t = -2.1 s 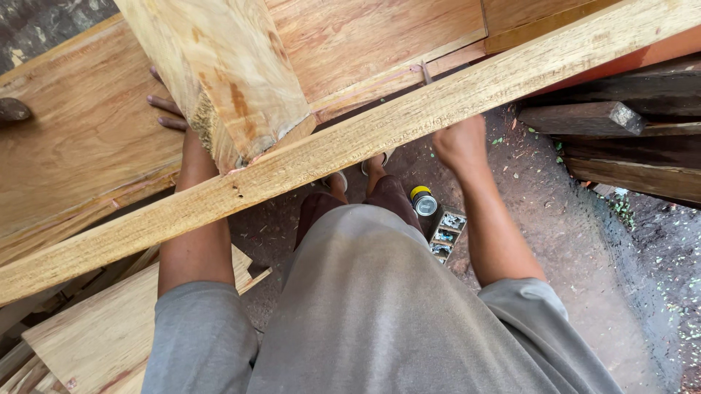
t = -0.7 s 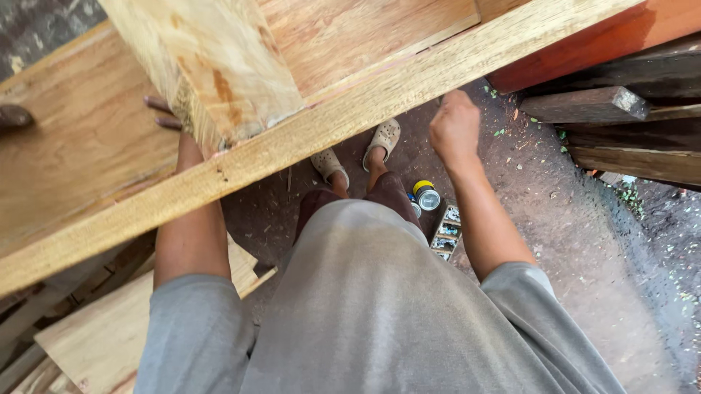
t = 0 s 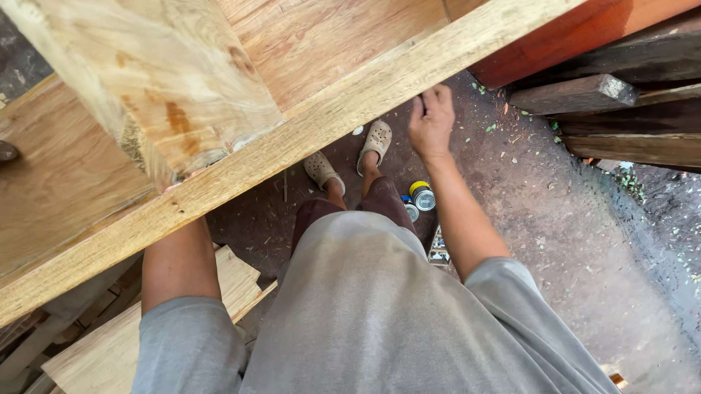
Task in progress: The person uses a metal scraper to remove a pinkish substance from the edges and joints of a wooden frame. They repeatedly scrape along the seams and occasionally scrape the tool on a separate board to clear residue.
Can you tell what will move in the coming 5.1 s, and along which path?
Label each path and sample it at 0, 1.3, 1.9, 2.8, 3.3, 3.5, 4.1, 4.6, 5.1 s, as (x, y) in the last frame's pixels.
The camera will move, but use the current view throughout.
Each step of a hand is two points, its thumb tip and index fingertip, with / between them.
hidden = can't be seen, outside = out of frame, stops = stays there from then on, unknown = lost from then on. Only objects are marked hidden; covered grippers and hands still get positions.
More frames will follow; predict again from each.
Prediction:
metal scraper with dark handle: (423, 104) (430, 72) (447, 80) hidden hidden (427, 80) (365, 139) (338, 170) (242, 197)
right hand: (422, 101)/(423, 84) (442, 83)/(434, 71) (461, 74)/(447, 75) (435, 87)/(428, 75) (404, 97)/(400, 92) (425, 83)/(417, 69) (378, 147)/(375, 138) (351, 165)/(343, 162) (254, 189)/(241, 191)

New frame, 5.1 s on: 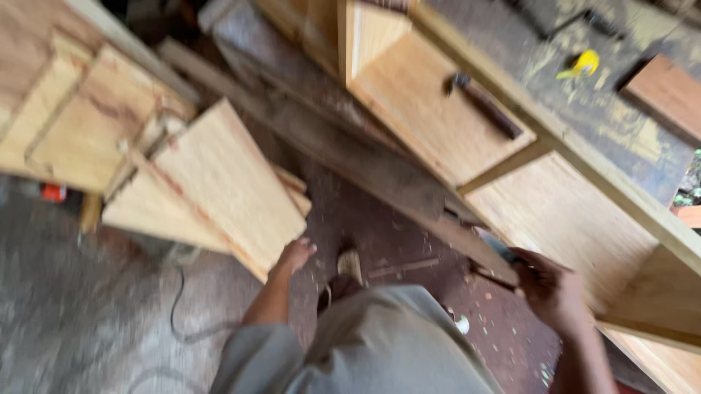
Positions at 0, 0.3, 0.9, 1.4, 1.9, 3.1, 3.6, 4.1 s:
metal scraper with dark handle: (501, 248) (552, 129) (548, 12) (508, 26) (519, 18) (504, 44) (503, 65) (507, 25)
left hand: (315, 240)/(307, 233) (332, 197)/(331, 191) (331, 69)/(299, 37) (339, 18)/outside (351, 17)/outside (358, 21)/outside (359, 23)/outside (361, 17)/outside
right hand: (514, 263)/(508, 249) (576, 149)/(573, 138) (569, 25)/(565, 10) (527, 49)/(526, 34) (528, 27)/(529, 18) (518, 58)/(518, 43) (524, 72)/(521, 56) (536, 49)/(520, 28)

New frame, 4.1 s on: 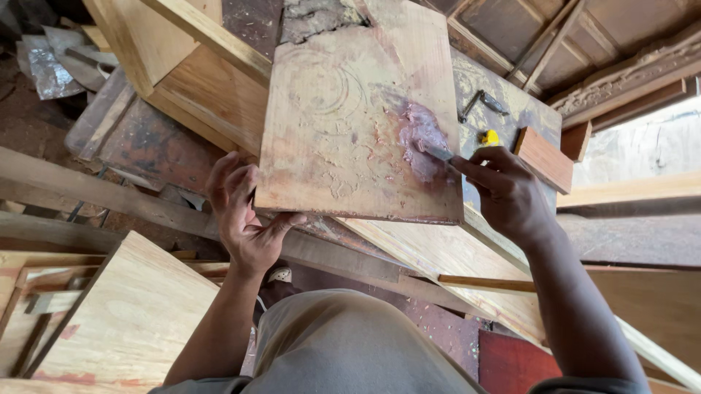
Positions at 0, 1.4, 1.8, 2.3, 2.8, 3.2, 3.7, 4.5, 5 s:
metal scraper with dark handle: (441, 154) (444, 133) (437, 161) (438, 153) (563, 299) (532, 359) (500, 340) (564, 301) (541, 307)
left hand: (304, 220)/(251, 171) (299, 223)/(250, 173) (305, 220)/(257, 166) (299, 217)/(249, 170) (357, 219)/(352, 204) (472, 272)/(475, 256) (509, 222)/(517, 198) (470, 150)/(473, 134) (470, 153)/(469, 139)
right hand: (476, 175)/(457, 164) (464, 145)/(458, 130) (460, 170)/(447, 159) (458, 166)/(452, 155) (578, 313)/(587, 305) (532, 373)/(539, 365) (501, 352)/(505, 345) (550, 310)/(564, 306) (537, 309)/(555, 306)

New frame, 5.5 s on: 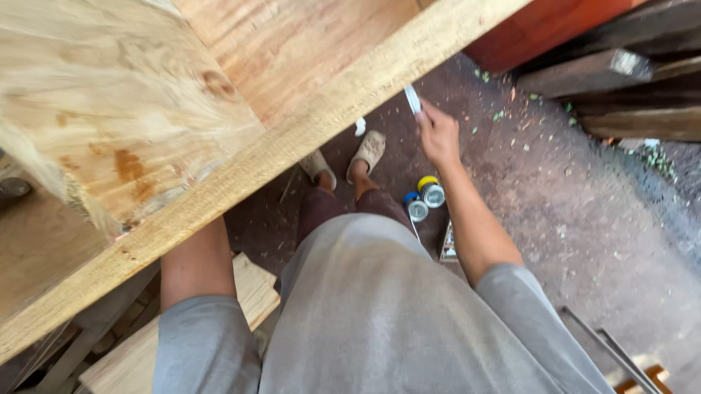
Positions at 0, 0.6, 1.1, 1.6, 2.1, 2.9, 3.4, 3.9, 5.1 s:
metal scraper with dark handle: (415, 105) (432, 107) (452, 92) (425, 97) (389, 70) (388, 77) (407, 114) hidden (387, 118)
left hand: (224, 128)/(213, 123) (311, 208)/(306, 201) (325, 46)/(295, 6) (344, 48)/outside (345, 49)/(290, 9) (345, 52)/(291, 10) (347, 48)/(289, 3) (345, 51)/outside (347, 51)/outside
right hand: (421, 112)/(418, 98) (438, 124)/(440, 100) (462, 115)/(462, 91) (431, 106)/(429, 85) (425, 94)/(424, 85) (412, 99)/(417, 92) (411, 107)/(394, 90) (422, 113)/(414, 94) (384, 122)/(380, 110)

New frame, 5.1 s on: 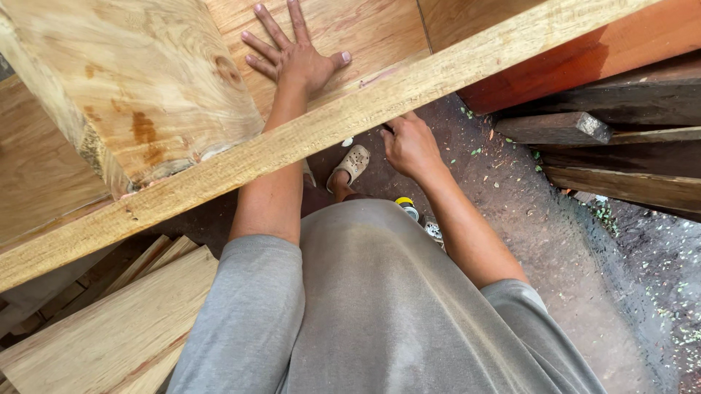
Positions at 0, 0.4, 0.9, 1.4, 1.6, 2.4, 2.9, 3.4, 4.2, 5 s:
metal scraper with dark handle: (387, 128) (436, 107) (434, 108) (426, 112) (447, 105) (432, 118) (422, 117) (399, 121) (367, 136) (357, 103)
right hand: (384, 133)/(380, 119) (434, 114)/(433, 100) (432, 113)/(431, 99) (427, 116)/(424, 100) (444, 112)/(438, 98) (429, 123)/(431, 104) (420, 114)/(416, 99) (395, 123)/(392, 113) (364, 135)/(361, 125) (403, 121)/(398, 118)

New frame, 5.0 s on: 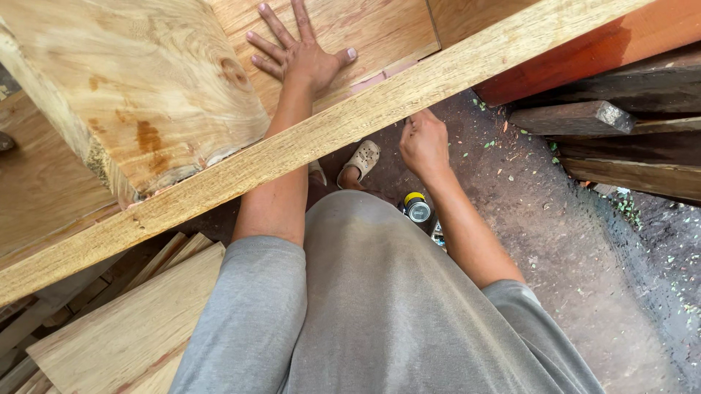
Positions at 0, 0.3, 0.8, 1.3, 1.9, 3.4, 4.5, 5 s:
metal scraper with dark handle: (364, 101) (361, 89) (439, 106) hidden hidden (429, 99) (436, 104) (412, 108)
right hand: (411, 118)/(406, 115) (390, 133)/(382, 125) (446, 116)/(446, 86) (400, 142)/(400, 112) (426, 130)/(421, 102) (432, 112)/(431, 94) (432, 114)/(438, 96) (411, 125)/(411, 107)

